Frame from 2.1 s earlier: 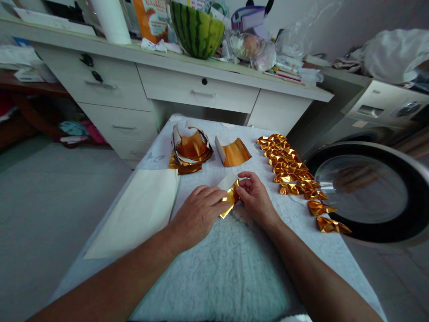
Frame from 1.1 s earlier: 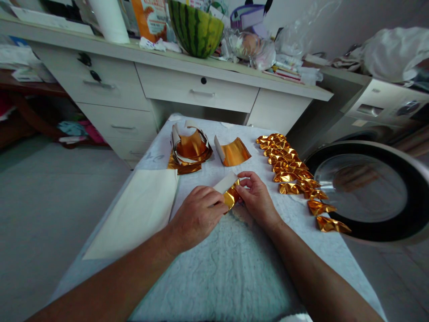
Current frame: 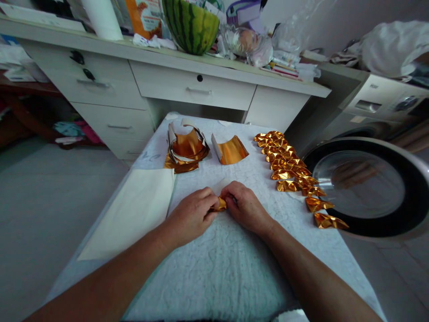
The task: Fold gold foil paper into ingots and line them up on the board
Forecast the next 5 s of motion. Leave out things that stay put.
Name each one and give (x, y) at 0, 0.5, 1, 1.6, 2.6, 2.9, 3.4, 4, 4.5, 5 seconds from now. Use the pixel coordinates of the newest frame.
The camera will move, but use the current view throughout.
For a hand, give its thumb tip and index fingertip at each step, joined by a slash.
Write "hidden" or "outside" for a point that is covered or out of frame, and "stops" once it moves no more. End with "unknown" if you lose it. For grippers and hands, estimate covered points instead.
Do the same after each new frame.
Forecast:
left hand: (214, 213)/(217, 213) (211, 209)/(214, 207) (212, 207)/(211, 211) (211, 205)/(209, 209) (209, 203)/(207, 209) (208, 204)/(207, 208) (207, 205)/(216, 202) (207, 205)/(216, 202) (207, 205)/(217, 202) (211, 203)/(215, 202)
right hand: (231, 199)/(223, 200) (217, 209)/(216, 209) (217, 208)/(216, 209) (219, 204)/(220, 209) (219, 202)/(222, 209) (219, 202)/(221, 207) (218, 202)/(218, 203) (217, 202)/(212, 187) (221, 202)/(209, 182) (225, 203)/(208, 184)

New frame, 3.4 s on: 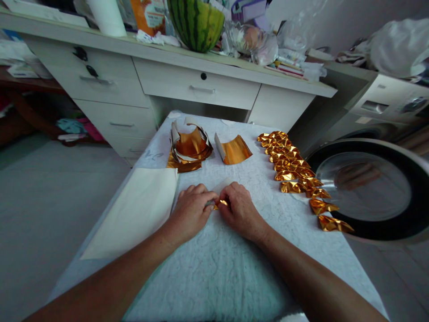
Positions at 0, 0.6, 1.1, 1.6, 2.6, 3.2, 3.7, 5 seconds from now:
gold foil paper sheet with white backing: (219, 199) (221, 199) (221, 200) (222, 200) (223, 196) (223, 192) (223, 186) (219, 183)
left hand: (210, 205)/(219, 203) (210, 205)/(219, 203) (210, 205)/(219, 202) (214, 203)/(217, 203) (214, 204)/(214, 197) (213, 202)/(215, 183) (214, 186)/(212, 180) (212, 192)/(214, 175)
right hand: (221, 203)/(221, 204) (220, 202)/(215, 187) (224, 202)/(212, 182) (228, 203)/(211, 184) (232, 192)/(233, 183) (232, 190)/(231, 184) (230, 192)/(237, 189) (225, 197)/(231, 178)

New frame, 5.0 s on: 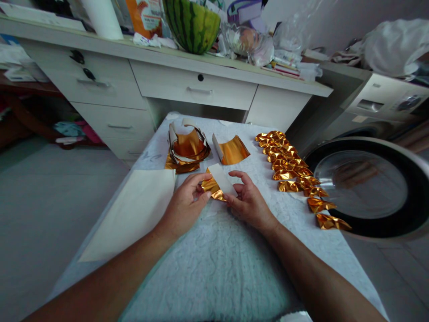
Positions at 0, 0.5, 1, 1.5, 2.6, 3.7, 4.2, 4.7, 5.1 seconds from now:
gold foil paper sheet with white backing: (217, 183) (214, 185) (214, 192) (214, 197) stops
left hand: (210, 192)/(212, 175) (212, 194)/(212, 177) (206, 197)/(216, 183) (206, 198)/(217, 187) (207, 212)/(211, 212) (211, 212)/(210, 214) (211, 213)/(211, 213) (210, 214)/(215, 211) (210, 214)/(215, 211)
right hand: (223, 197)/(228, 178) (226, 203)/(226, 197) (230, 207)/(217, 206) (219, 217)/(214, 217) (217, 213)/(217, 215) (217, 211)/(218, 213) (219, 210)/(218, 206) (219, 211)/(218, 200) (224, 211)/(216, 190)

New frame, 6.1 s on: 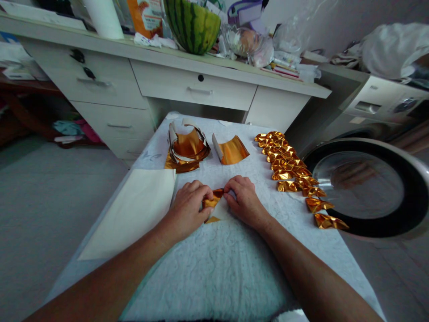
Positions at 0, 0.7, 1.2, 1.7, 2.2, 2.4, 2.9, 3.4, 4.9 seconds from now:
gold foil paper sheet with white backing: (216, 202) (215, 204) (217, 201) (220, 193) (218, 191) (218, 188) (218, 187) (218, 188) (213, 192)
left hand: (208, 207)/(211, 203) (210, 208)/(211, 200) (209, 192)/(210, 192) (219, 206)/(219, 197) (218, 212)/(224, 207) (217, 209)/(226, 198) (220, 213)/(223, 205) (220, 206)/(220, 209) (212, 205)/(213, 211)
right hand: (227, 195)/(224, 192) (225, 196)/(225, 197) (229, 199)/(228, 202) (227, 193)/(224, 194) (225, 194)/(222, 194) (226, 192)/(224, 193) (225, 194)/(226, 192) (225, 197)/(224, 198) (225, 202)/(216, 206)

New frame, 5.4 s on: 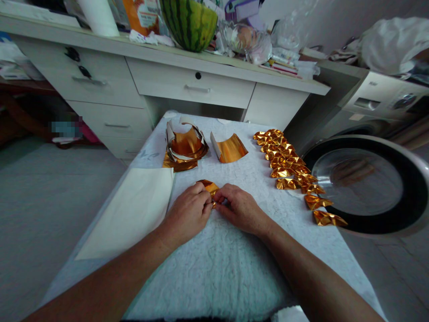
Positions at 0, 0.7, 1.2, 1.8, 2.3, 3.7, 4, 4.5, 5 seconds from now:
left hand: (210, 202)/(210, 209) (210, 202)/(212, 205) (208, 202)/(210, 204) (205, 203)/(210, 206) (204, 202)/(211, 204) (206, 208)/(213, 205) (206, 206)/(212, 206) (209, 202)/(209, 204) (210, 202)/(215, 201)

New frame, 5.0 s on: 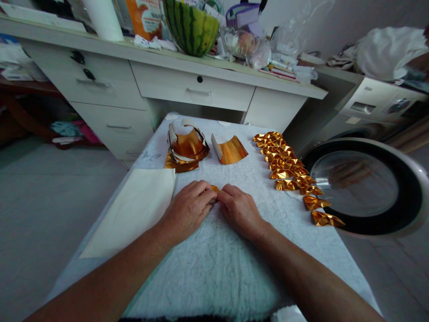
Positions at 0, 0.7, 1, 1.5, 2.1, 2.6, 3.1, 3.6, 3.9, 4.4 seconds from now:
left hand: (210, 202)/(215, 201) (196, 195)/(202, 191) (197, 194)/(199, 193) (202, 191)/(205, 192) (206, 199)/(207, 202) (204, 199)/(205, 203) (206, 199)/(209, 200) (205, 196)/(203, 201) stops
right hand: (221, 200)/(217, 203) (229, 198)/(222, 199) (230, 198)/(222, 198) (230, 198)/(223, 198) (232, 199)/(223, 200) (228, 198)/(223, 201) (225, 196)/(221, 200) (224, 195)/(223, 199) stops

